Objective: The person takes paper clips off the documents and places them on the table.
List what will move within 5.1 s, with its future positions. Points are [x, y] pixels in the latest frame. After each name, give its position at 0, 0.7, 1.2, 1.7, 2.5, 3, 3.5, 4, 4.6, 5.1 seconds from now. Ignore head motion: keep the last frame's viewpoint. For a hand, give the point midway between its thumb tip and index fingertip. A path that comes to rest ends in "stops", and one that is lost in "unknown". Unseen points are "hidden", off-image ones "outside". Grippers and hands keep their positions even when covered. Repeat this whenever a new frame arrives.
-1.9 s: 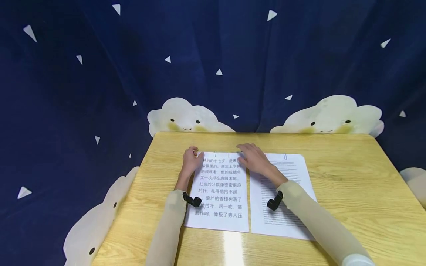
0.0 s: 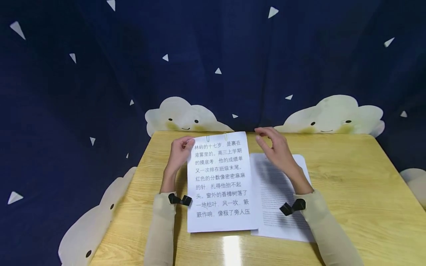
document with large Chinese text: [221, 181] [235, 185] [243, 191] [244, 192] [245, 193] [247, 193] [248, 191] stops
yellow paper clip: [226, 137] [244, 141] [254, 147] [256, 148] [258, 149] [258, 148] stops
green paper clip: [208, 138] [224, 140] [233, 146] [234, 147] [237, 147] stops
left hand: [198, 141] [212, 142] [221, 145] [223, 146] stops
right hand: [257, 135] [265, 131] [256, 144] [258, 145] [260, 146] [260, 144] stops

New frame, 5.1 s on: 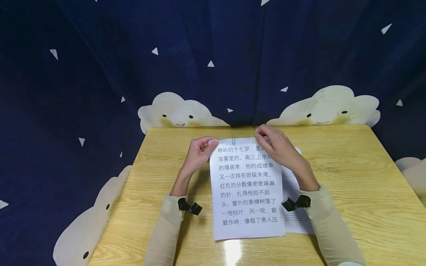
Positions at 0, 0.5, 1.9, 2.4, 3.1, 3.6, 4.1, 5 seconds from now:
yellow paper clip: [254, 140] [254, 140] [255, 138] [257, 136] [260, 135] [268, 136] [274, 136] [299, 131]
right hand: [258, 137] [258, 137] [258, 135] [259, 134] [263, 133] [271, 134] [276, 133] [301, 127]

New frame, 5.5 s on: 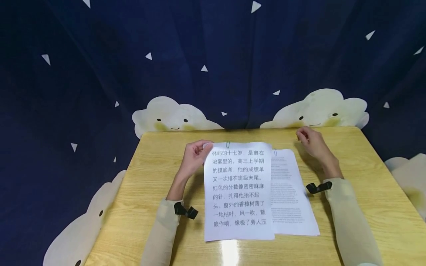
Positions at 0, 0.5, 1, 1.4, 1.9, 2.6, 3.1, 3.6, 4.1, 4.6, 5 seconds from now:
right hand: [299, 134] [301, 138] [302, 139] [302, 140] [303, 140] [304, 140] [303, 140] [304, 138] [303, 128] [296, 124] [290, 125]

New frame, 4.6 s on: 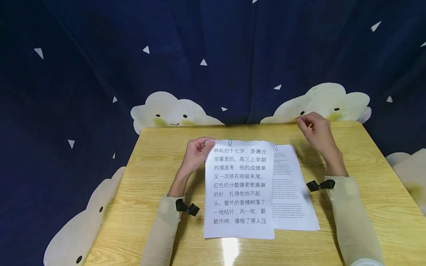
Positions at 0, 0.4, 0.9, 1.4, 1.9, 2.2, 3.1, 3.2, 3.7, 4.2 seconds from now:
document with large Chinese text: [239, 188] [239, 188] [240, 189] [241, 190] [244, 192] [246, 194] [249, 198] stops
green paper clip: [230, 143] [231, 143] [232, 144] [233, 144] [236, 146] [238, 147] [242, 149] stops
left hand: [218, 143] [218, 143] [219, 143] [221, 144] [224, 146] [225, 147] [229, 149] stops
right hand: [298, 120] [292, 121] [275, 129] [261, 139] [254, 144] [252, 146] [250, 147] stops

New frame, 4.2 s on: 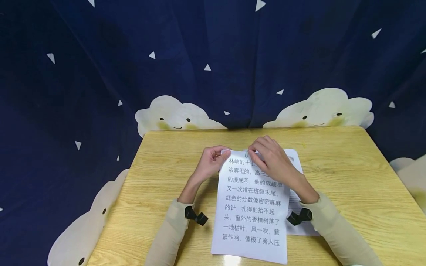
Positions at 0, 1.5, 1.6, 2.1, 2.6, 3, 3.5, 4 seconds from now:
green paper clip: [246, 154] [247, 155] [247, 155] [247, 155] [247, 154] [248, 152] [250, 151] [254, 150]
right hand: [250, 152] [250, 153] [251, 153] [251, 153] [250, 153] [253, 151] [254, 151] [259, 148]

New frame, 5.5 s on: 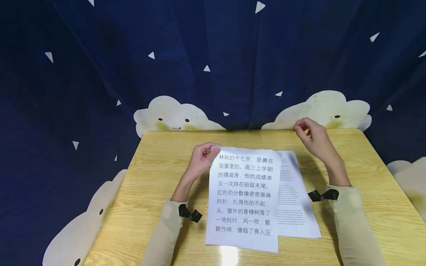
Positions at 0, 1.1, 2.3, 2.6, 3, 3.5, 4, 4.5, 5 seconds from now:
document with large Chinese text: [243, 197] [241, 196] [238, 194] [238, 194] [237, 193] [232, 193] [215, 192] [210, 188] [209, 187]
green paper clip: [294, 129] [308, 135] [322, 144] [313, 146] [310, 146] stops
left hand: [223, 149] [221, 148] [218, 147] [218, 147] [218, 147] [212, 148] [196, 151] stops
right hand: [297, 128] [311, 133] [324, 140] [317, 142] [314, 143] stops

